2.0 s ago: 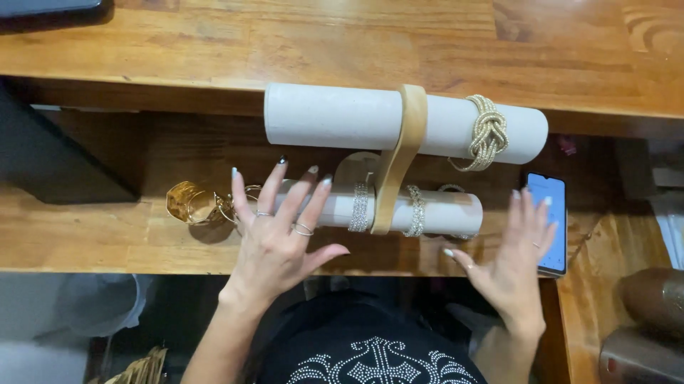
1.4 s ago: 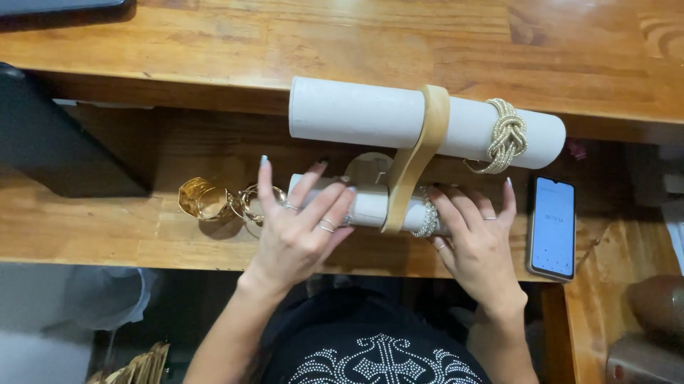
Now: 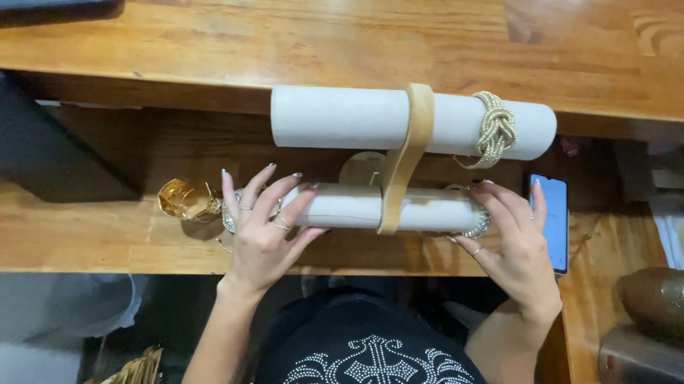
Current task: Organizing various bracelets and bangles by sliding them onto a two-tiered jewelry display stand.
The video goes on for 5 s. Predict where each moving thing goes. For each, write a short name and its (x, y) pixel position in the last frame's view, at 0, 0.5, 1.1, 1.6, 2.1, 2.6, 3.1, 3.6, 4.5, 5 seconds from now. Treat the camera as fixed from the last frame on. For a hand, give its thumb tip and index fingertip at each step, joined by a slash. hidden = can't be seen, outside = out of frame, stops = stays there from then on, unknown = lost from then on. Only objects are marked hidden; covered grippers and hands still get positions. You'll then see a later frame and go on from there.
gold rope-knot bracelet: (494, 130) (494, 130) (490, 138) (625, 189) (407, 291) (256, 214) (282, 212) (319, 212) (341, 215) (341, 215)
silver crystal stretch bracelet: (478, 221) hidden hidden hidden hidden hidden hidden hidden (493, 201) (483, 219)
left hand: (327, 225)/(313, 195) (322, 226)/(310, 198) (320, 224)/(314, 192) (341, 242)/(315, 199) (421, 329)/(414, 309) (264, 238)/(262, 222) (293, 238)/(268, 224) (315, 242)/(322, 178) (330, 246)/(321, 176) (320, 234)/(316, 180)
right hand: (455, 236)/(475, 195) (457, 234)/(469, 193) (457, 172)/(481, 109) (563, 208)/(658, 160) (417, 314)/(402, 290) (441, 258)/(471, 207) (448, 236)/(454, 209) (446, 234)/(452, 207) (503, 208)/(500, 210) (484, 238)/(501, 210)

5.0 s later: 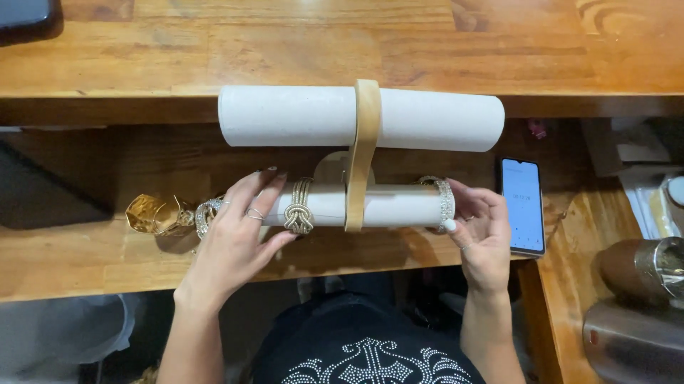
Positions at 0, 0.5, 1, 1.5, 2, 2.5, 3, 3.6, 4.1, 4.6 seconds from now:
flat silver rhinestone band: (207, 217) (207, 217) (207, 217) (219, 211) (185, 153) (242, 119) (301, 120) (344, 117) stops
silver crystal stretch bracelet: (445, 205) (414, 206) (395, 202) stops
left hand: (291, 234)/(279, 181) (298, 231)/(279, 186) (259, 237)/(210, 178) (235, 219)/(222, 221) (182, 170)/(173, 171) (253, 152)/(207, 95) (308, 168)/(294, 89) (324, 177)/(288, 96) (266, 223)/(238, 188) (290, 232)/(278, 188)
right hand: (450, 223)/(466, 194) (419, 226)/(423, 173) (478, 225)/(482, 196) (465, 219)/(480, 204) (471, 200)/(517, 167) (416, 140)/(419, 107) (417, 136)/(410, 110) (508, 159)/(513, 151) (442, 213)/(440, 182) (543, 99)/(543, 101)

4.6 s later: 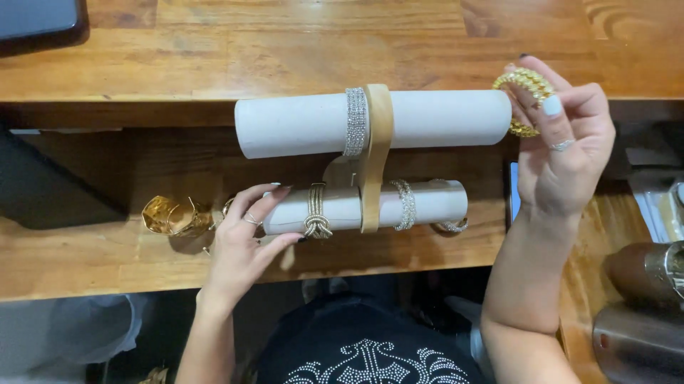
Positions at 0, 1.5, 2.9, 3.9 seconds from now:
gold crystal stretch bracelet: (523, 102) (418, 125) stops
wide domed rhinestone bangle: (453, 226) hidden (457, 208) (421, 206)
left hand: (299, 235)/(287, 192) (294, 236)/(282, 186) (283, 231)/(271, 201) (288, 226)/(275, 193)
right hand: (551, 105)/(551, 107) (437, 172)/(483, 91) (455, 234)/(469, 221) (414, 233)/(430, 191)

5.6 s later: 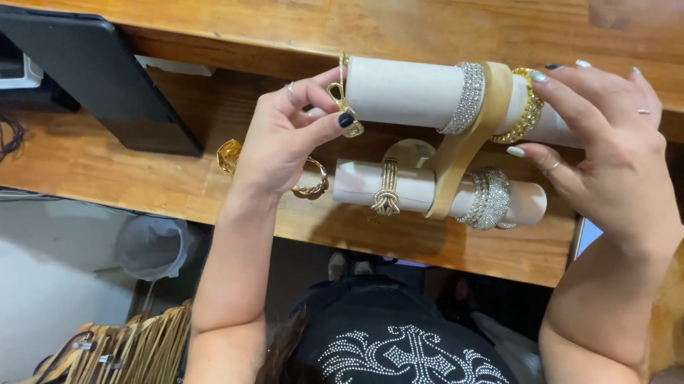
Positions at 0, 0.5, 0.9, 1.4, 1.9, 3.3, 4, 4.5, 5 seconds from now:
thin gold bow bangle: (343, 96) (384, 91) (402, 103) (424, 104) (426, 101) stops
narrow rhinestone cuff bangle: (514, 180) (514, 180) (514, 180) (514, 180) (514, 180) (621, 120) (614, 111) (612, 115) (608, 111)
left hand: (349, 119)/(333, 119) (369, 124)/(355, 25) (402, 134)/(361, 47) (424, 142)/(429, 67) (429, 141)/(437, 64) (349, 197)/(342, 159) stops
right hand: (519, 146)/(540, 85) (520, 142)/(536, 92) (515, 141)/(533, 92) (521, 151)/(549, 94) (617, 213)/(630, 201) (583, 161)/(645, 134) (564, 160)/(648, 82) (575, 176)/(639, 79) (549, 161)/(649, 69)

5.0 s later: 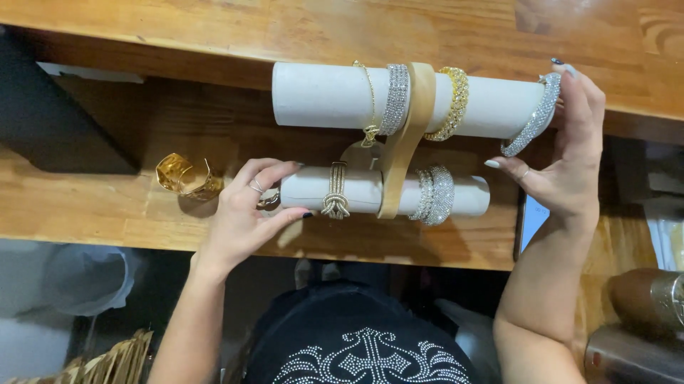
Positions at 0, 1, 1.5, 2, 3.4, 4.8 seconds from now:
narrow rhinestone cuff bangle: (539, 115) (537, 136) stops
gold chain-link bangle: (268, 197) (268, 197) (257, 184) (253, 131) (280, 94) (340, 112)
left hand: (305, 210)/(296, 167) (281, 230)/(248, 179) (255, 195)/(252, 194) (229, 151)/(228, 137) (298, 125)/(248, 57) (346, 168)/(318, 134)
right hand: (492, 161)/(569, 76) (533, 161)/(569, 116) unknown

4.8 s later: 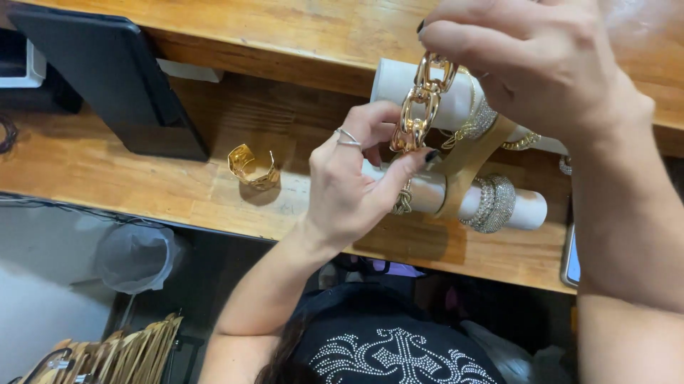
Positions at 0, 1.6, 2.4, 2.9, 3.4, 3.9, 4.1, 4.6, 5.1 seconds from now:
narrow rhinestone cuff bangle: (565, 165) (565, 165) (565, 165) (565, 165) (565, 165) (620, 187) (675, 156) (628, 147) (598, 179)
gold chain-link bangle: (422, 102) (400, 97) stops
wide hammered gold cuff: (253, 167) (253, 167) (328, 170) (383, 177) (400, 173) (403, 173) (405, 171) (409, 170) (416, 169)
left hand: (423, 152)/(402, 119) (277, 174)/(227, 129) (314, 175)/(307, 161) (362, 177)/(354, 160) (356, 182)/(328, 145) (353, 186)/(342, 153) (353, 185)/(348, 155) (354, 183)/(353, 154) (356, 178)/(357, 150)

